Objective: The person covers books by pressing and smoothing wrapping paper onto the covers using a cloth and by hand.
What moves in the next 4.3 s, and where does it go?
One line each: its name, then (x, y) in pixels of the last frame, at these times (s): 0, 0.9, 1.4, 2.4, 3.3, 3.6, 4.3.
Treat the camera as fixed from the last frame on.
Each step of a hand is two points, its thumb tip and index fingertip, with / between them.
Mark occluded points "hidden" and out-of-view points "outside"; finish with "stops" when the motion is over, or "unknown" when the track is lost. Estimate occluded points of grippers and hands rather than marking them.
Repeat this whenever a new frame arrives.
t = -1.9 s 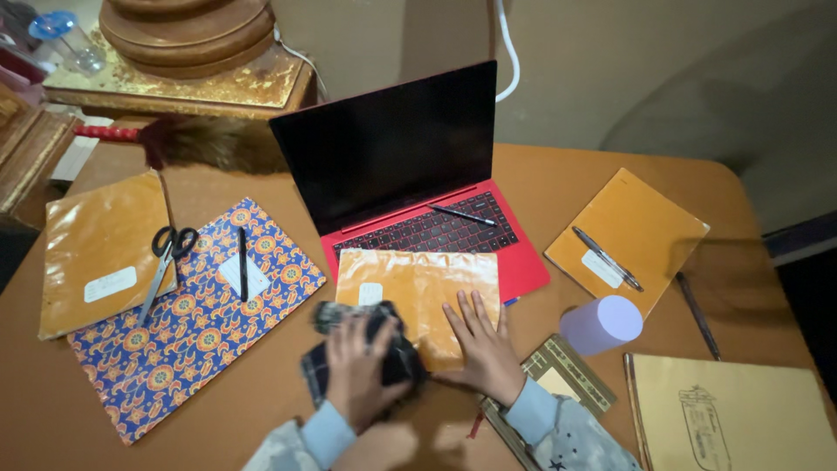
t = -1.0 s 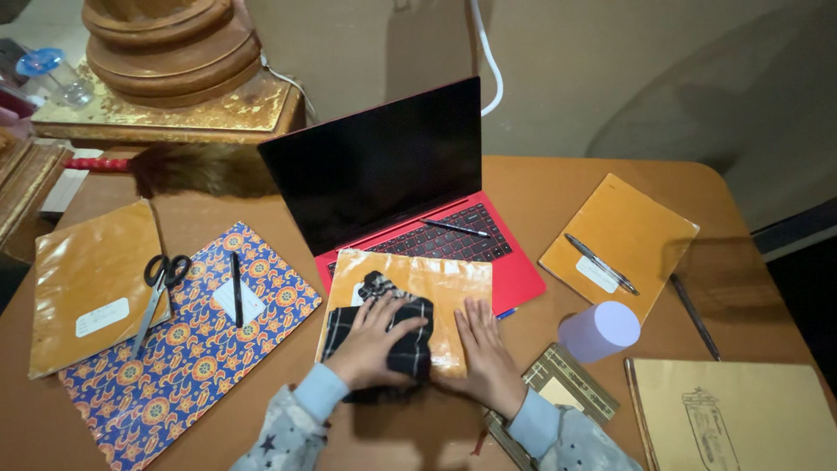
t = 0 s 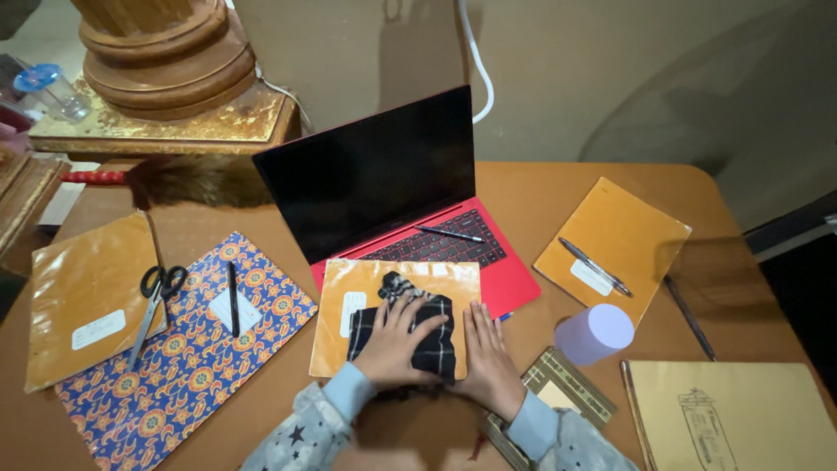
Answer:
black plaid cloth: (403, 334) (402, 332) (388, 310) (352, 321) (349, 329) (346, 289) (428, 277)
left hand: (438, 383)/(443, 317) (442, 376)/(436, 310) (431, 338)/(414, 279) (384, 354)/(380, 292) (372, 376)/(389, 311) (387, 309)/(369, 252) (455, 315)/(456, 248)

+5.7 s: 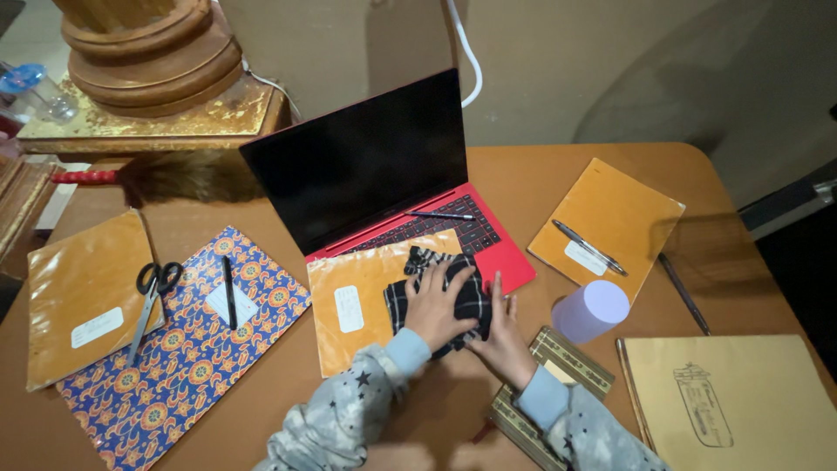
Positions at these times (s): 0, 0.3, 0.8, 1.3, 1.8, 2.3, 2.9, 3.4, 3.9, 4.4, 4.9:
black plaid cloth: (441, 300) (432, 285) (428, 308) (384, 262) (357, 269) (307, 342) (376, 340) (299, 368) (292, 278) (357, 357) (348, 313)
worn orange covered notebook: (386, 301) (380, 297) (379, 297) (389, 297) (392, 297) (382, 297) (384, 292) (416, 312) (408, 319) (413, 327) (407, 328)
left hand: (474, 327)/(471, 271) (466, 307)/(441, 247) (457, 339)/(448, 276) (418, 280)/(399, 225) (389, 291)/(374, 233) (350, 356)/(319, 297) (413, 380)/(406, 307) (351, 373)/(344, 336) (319, 299)/(297, 245) (401, 412)/(410, 355) (393, 344)/(382, 283)
right hand: (460, 341)/(502, 273) (457, 335)/(502, 270) (453, 344)/(478, 278) (450, 343)/(450, 299) (450, 345)/(454, 301) (447, 347)/(450, 302) (476, 328)/(458, 297) (494, 336)/(488, 332) (484, 247)/(487, 228) (441, 322)/(444, 284) (448, 379)/(452, 293)

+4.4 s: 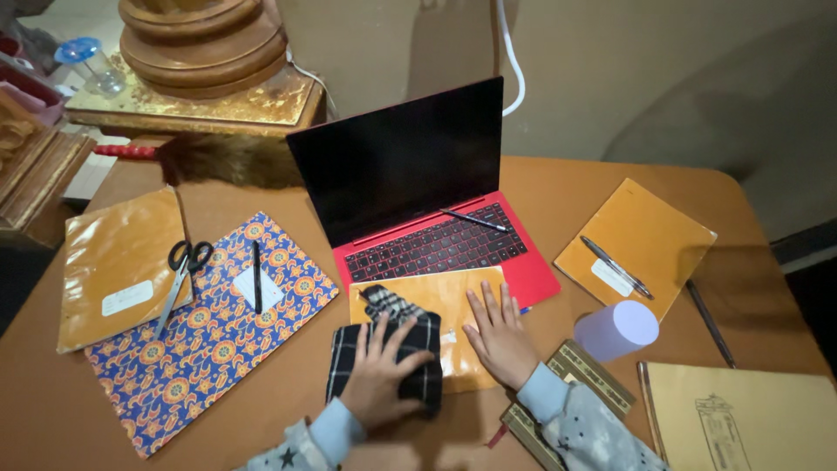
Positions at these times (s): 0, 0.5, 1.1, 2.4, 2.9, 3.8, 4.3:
black plaid cloth: (387, 353) (380, 309) (408, 303) (321, 359) (327, 351) stops
worn orange covered notebook: (438, 330) (434, 331) (424, 329) (427, 327) (428, 319) (482, 399) outside
left hand: (420, 413)/(434, 357) (418, 345)/(413, 283) (440, 343)/(447, 296) (362, 401)/(365, 338) (391, 400)/(396, 371) (415, 381)/(415, 350) (644, 434)/(679, 418)
right hand: (466, 329)/(472, 291) (468, 386)/(479, 300) (482, 389)/(501, 297) (492, 388)/(481, 328) (488, 375)/(481, 349) (583, 422)/(592, 420) outside

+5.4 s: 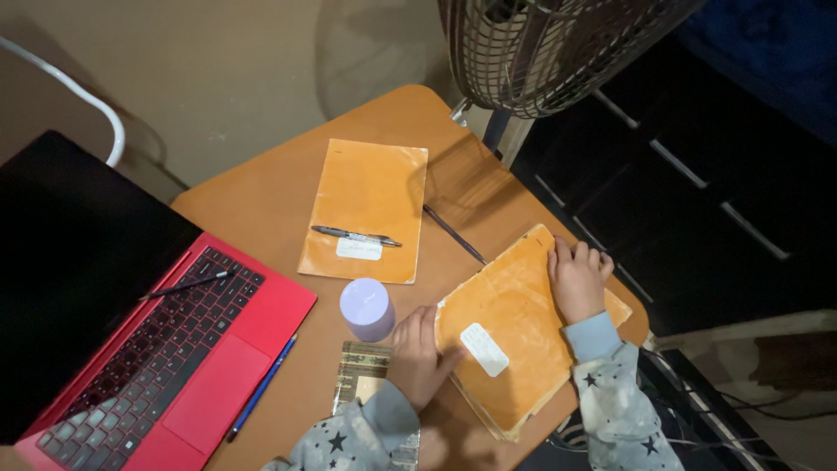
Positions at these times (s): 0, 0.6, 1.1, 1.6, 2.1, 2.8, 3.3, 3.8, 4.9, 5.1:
black plaid cloth: outside outside outside outside (172, 389) (156, 368) (154, 375) stops
worn orange covered notebook: (513, 327) (506, 328) (405, 347) stops
left hand: (463, 349)/(432, 305) (442, 408)/(430, 379) outside outside outside outside outside outside outside outside
right hand: (552, 253)/(557, 237) (544, 249)/(546, 243) (320, 376)/(304, 374) outside (228, 369)/(182, 353) (158, 446)/(110, 412) outside outside outside outside

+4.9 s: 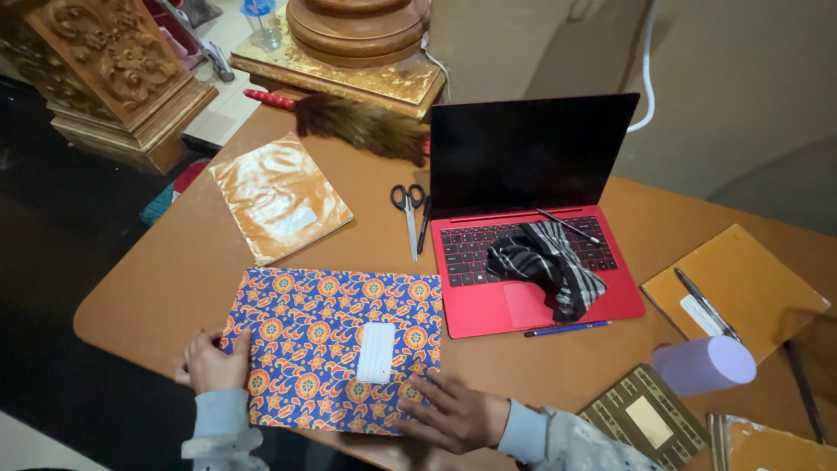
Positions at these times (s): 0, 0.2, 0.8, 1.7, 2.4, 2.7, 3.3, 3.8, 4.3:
black plaid cloth: (547, 266) (547, 266) (547, 266) (398, 359) (380, 365) (296, 307) (315, 285) (340, 261) (359, 272)
blue and orange patterned book: (335, 349) (349, 347) (445, 355) (448, 342) (362, 325) (365, 323) (372, 325) stops
left hand: (250, 333)/(222, 333) (258, 323)/(233, 327) (459, 300)/(464, 256) (412, 398)/(423, 344) (412, 373)/(389, 329) (338, 311)/(316, 272) (351, 284)/(324, 252) (375, 262)/(349, 228) (394, 273)/(368, 240)
right hand: (429, 429)/(399, 416) (440, 433)/(410, 418) outside/(492, 443) (519, 433)/(491, 409) (457, 410)/(428, 383) (455, 421)/(431, 374) (450, 414)/(448, 328) (448, 411)/(446, 332) (447, 408)/(450, 321)

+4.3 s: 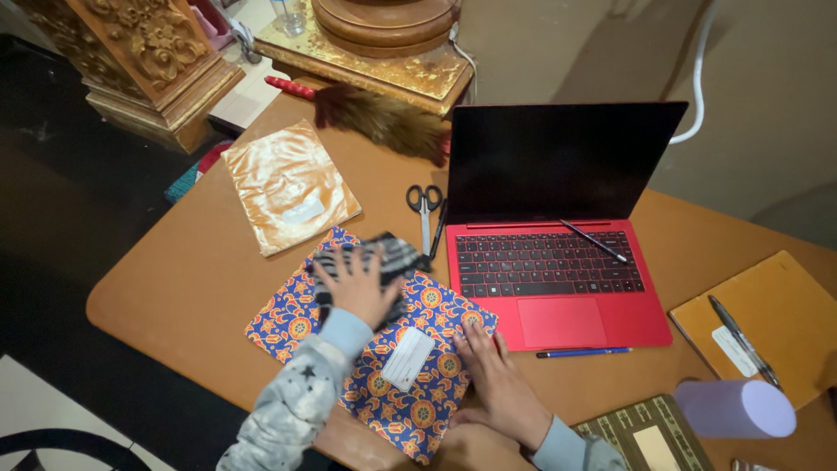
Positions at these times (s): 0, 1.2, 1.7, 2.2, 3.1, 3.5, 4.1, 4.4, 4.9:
black plaid cloth: (368, 277) (423, 351) (429, 343) (427, 323) (444, 334) (442, 339) (433, 334) (414, 318) (428, 340)
blue and orange patterned book: (373, 343) (363, 333) (363, 336) (361, 324) stops
left hand: (403, 280)/(378, 245) (470, 345)/(472, 312) (469, 349)/(482, 326) (466, 314)/(467, 285) (484, 337)/(491, 306) (476, 349)/(487, 318) (475, 336)/(476, 317) (447, 297)/(445, 283) (471, 337)/(466, 311)
right hand: (448, 427)/(457, 336) (464, 389)/(491, 311) (461, 390)/(503, 309) (462, 385)/(499, 309) (474, 384)/(500, 307) (468, 386)/(498, 309) (468, 383)/(496, 312) (463, 390)/(482, 318) (462, 392)/(489, 319)

